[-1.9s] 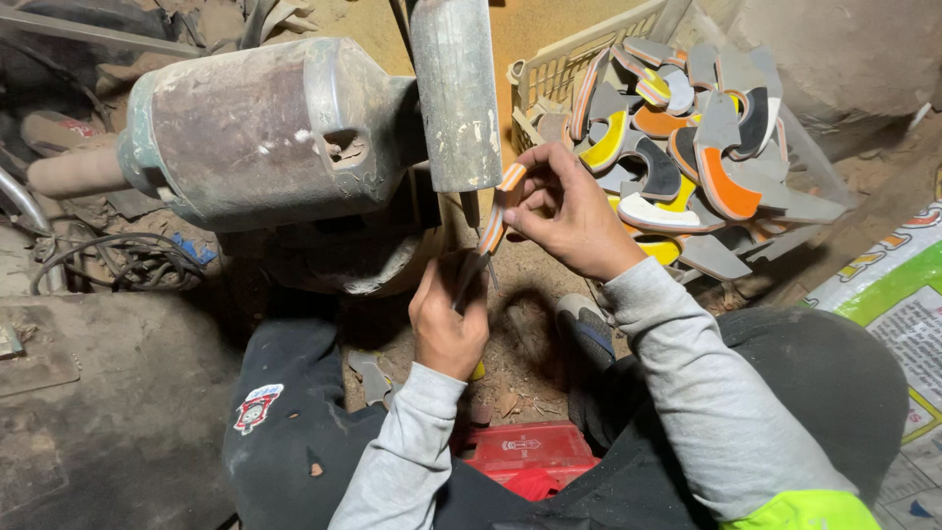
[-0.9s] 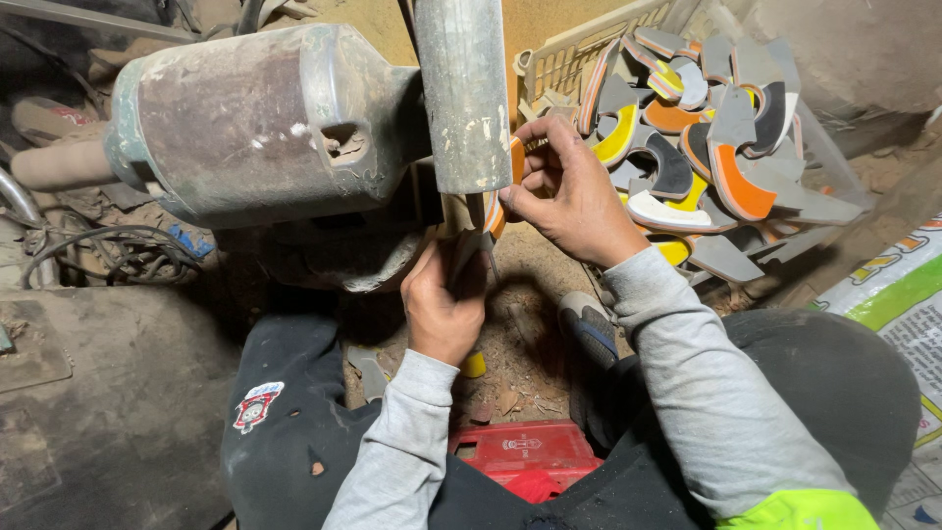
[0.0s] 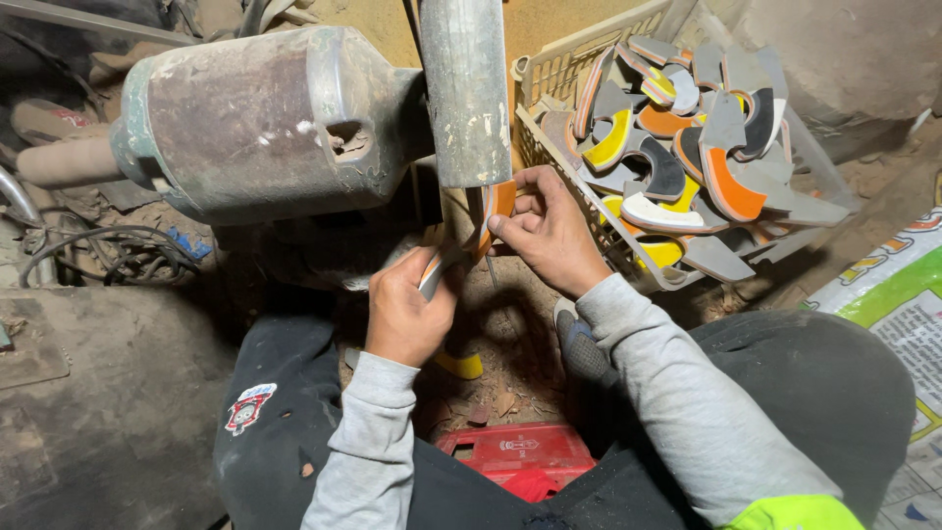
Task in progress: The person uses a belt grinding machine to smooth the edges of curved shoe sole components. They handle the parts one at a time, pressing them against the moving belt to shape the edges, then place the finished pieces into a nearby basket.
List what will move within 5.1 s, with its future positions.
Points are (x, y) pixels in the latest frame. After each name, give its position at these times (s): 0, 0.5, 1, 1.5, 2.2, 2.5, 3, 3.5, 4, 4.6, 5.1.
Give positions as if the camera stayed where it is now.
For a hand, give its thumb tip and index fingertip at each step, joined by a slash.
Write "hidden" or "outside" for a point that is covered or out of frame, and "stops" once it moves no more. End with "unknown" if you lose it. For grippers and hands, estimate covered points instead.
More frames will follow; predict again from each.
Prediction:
orange and grey curved sole piece: (480, 240) (473, 245) (472, 261) (494, 255) (483, 229) (469, 245) (459, 292) (502, 290) (508, 189) (509, 230) (539, 263)
left hand: (444, 271)/(444, 268) (434, 272)/(440, 263) (438, 281)/(444, 265) (504, 316)/(486, 285) (440, 243)/(442, 235) (429, 251)/(426, 245) (424, 324)/(415, 307) (496, 320)/(481, 302) (565, 269)/(575, 266) (569, 303)/(572, 298) (558, 314)/(545, 297)
right hand: (494, 221)/(509, 183) (491, 228)/(507, 196) (489, 244)/(501, 222) (526, 250)/(528, 196) (511, 202)/(527, 168) (499, 222)/(516, 194) (506, 278)/(516, 253) (523, 276)/(515, 246) (495, 187)/(491, 165) (507, 235)/(494, 218) (531, 230)/(521, 215)

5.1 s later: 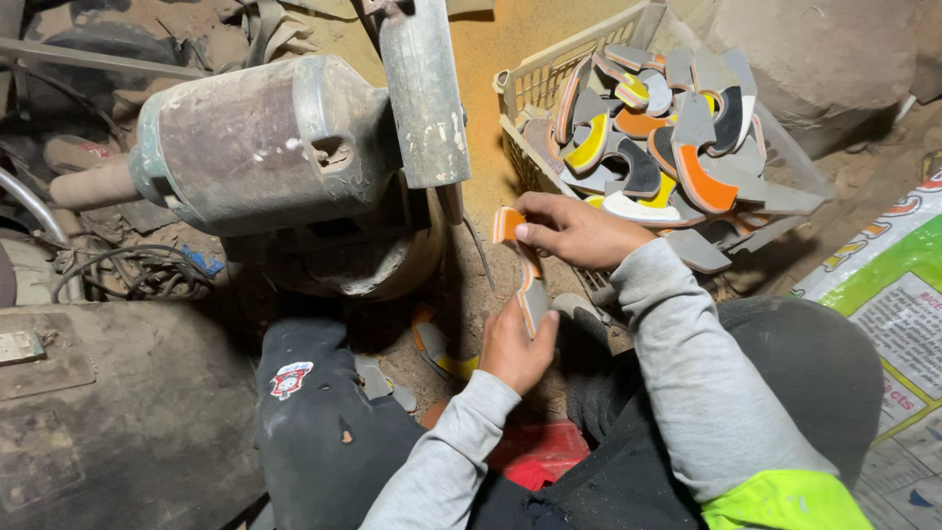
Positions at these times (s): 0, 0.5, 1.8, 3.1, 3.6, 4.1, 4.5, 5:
orange and grey curved sole piece: (528, 265) (591, 224) (645, 116) stops
yellow and grey curved sole piece: (450, 365) hidden (469, 384) (538, 243) (505, 202) (500, 187) (512, 252) (498, 209)
left hand: (551, 314)/(539, 299) (502, 300)/(491, 287) (478, 344)/(454, 358) (549, 290)/(551, 269) (548, 269)/(559, 264) (544, 260)/(551, 264) (528, 296)/(516, 298) (552, 274)/(556, 270)
right hand: (520, 234)/(511, 221) (597, 184)/(609, 188) (540, 275)/(549, 256) (511, 210)/(509, 204) (485, 192)/(493, 187) (484, 183)/(492, 175) (511, 228)/(501, 212) (489, 201)/(492, 201)

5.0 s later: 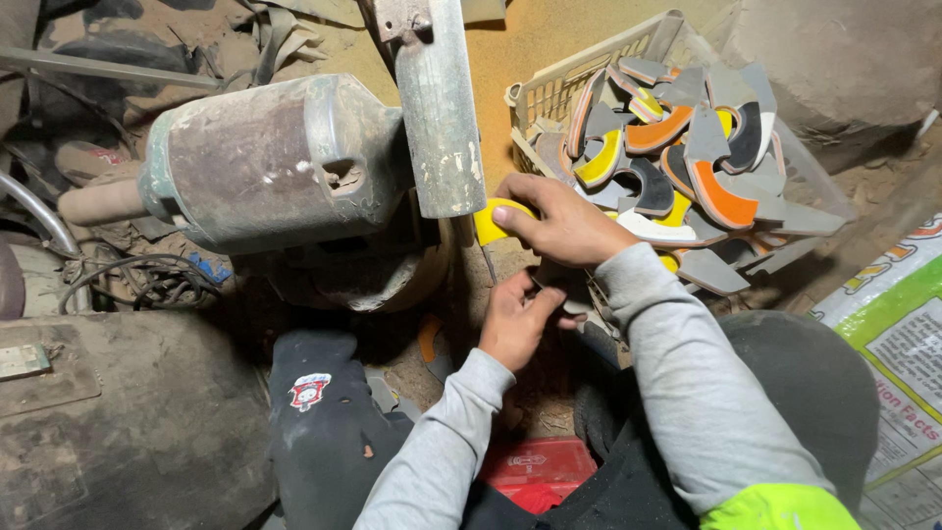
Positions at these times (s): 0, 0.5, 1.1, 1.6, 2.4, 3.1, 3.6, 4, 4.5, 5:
yellow and grey curved sole piece: (508, 224) (515, 220) (509, 236) (509, 234) (506, 233) (516, 259) (511, 260) (507, 258) (504, 249) (501, 243)
left hand: (561, 289)/(565, 284) (566, 301)/(541, 272) (583, 284)/(574, 265) (584, 278)/(584, 258) (567, 305)/(575, 281) (552, 302)/(553, 282) (537, 298)/(549, 285) (526, 293)/(539, 288) (506, 286)/(529, 292) (498, 278)/(527, 288)
right hand: (499, 216)/(502, 214) (518, 213)/(519, 198) (507, 254)/(493, 208) (505, 249)/(496, 206) (496, 236)/(499, 195) (507, 220)/(505, 187) (508, 211)/(506, 193) (504, 204)/(510, 195) (505, 194)/(510, 192) (507, 190)/(510, 189)

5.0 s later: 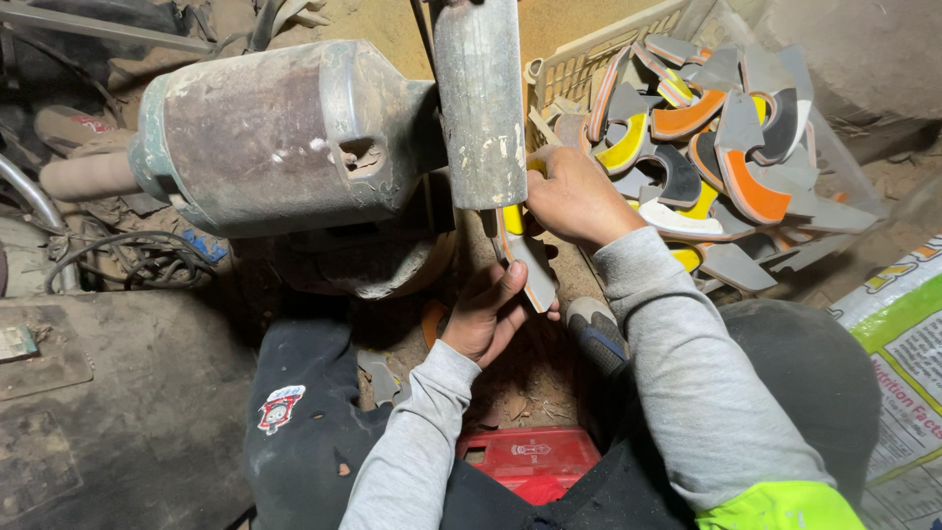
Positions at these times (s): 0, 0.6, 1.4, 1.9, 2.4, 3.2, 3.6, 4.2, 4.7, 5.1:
yellow and grey curved sole piece: (514, 228) (513, 223) (512, 217) (518, 240) (578, 268) (534, 239) (526, 233) stops
left hand: (511, 266)/(539, 276) (509, 258)/(539, 263) (505, 246)/(537, 256) (559, 300)/(563, 289) (603, 336)/(576, 307) (594, 299)/(604, 261) (600, 293)/(605, 256) (600, 276)/(604, 246) (588, 277)/(592, 244) (575, 270)/(588, 247)
right hand: (522, 172)/(524, 171) (522, 169)/(526, 174) (516, 154)/(537, 168) (526, 205)/(516, 175) (575, 233)/(553, 219) (535, 232)/(539, 197) (532, 232)/(531, 194) (530, 219)/(525, 172) (528, 211)/(531, 164) (522, 200)/(538, 169)

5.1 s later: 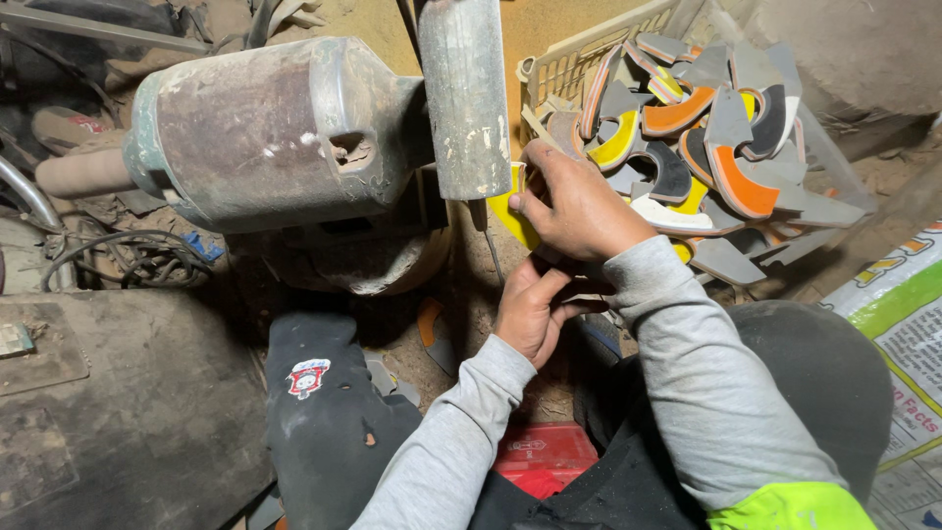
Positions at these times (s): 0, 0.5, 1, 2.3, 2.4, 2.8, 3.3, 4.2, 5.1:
yellow and grey curved sole piece: (518, 228) (504, 224) (499, 217) (501, 208) (501, 208) (503, 217) (553, 269) (517, 220) (510, 211)
left hand: (568, 266)/(581, 244) (532, 269)/(543, 245) (517, 262)/(527, 246) (512, 235)/(520, 231) (513, 234)/(521, 229) (527, 256)/(539, 246) (583, 295)/(575, 300) (596, 240)/(600, 222) (597, 230)/(615, 216)
right hand: (515, 197)/(531, 167) (510, 184)/(532, 159) (507, 170)/(534, 167) (498, 162)/(537, 145) (497, 160)/(534, 143) (510, 174)/(531, 163) (561, 249)/(552, 232) (529, 215)/(534, 189) (536, 193)/(534, 193)

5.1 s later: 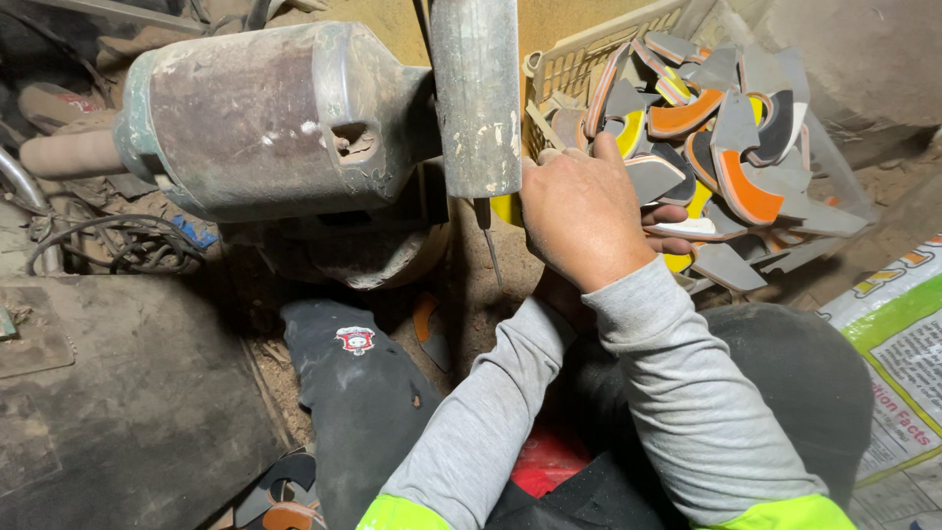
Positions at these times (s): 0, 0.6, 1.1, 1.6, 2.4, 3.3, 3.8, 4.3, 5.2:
left hand: (597, 229)/(616, 215) (581, 235)/(603, 225) (550, 259)/(572, 233) (516, 252)/(535, 239) (503, 228)/(529, 214) (614, 247)/(624, 233) (604, 256)/(611, 241) (532, 252)/(543, 255) (522, 240)/(522, 242)
right hand: (539, 190)/(537, 190) (538, 192)/(539, 192) (521, 190)/(545, 185) (505, 177)/(534, 189) (491, 150)/(532, 135) (539, 216)/(536, 189) (535, 198)/(542, 176) (512, 183)/(534, 170) (502, 160)/(528, 155)

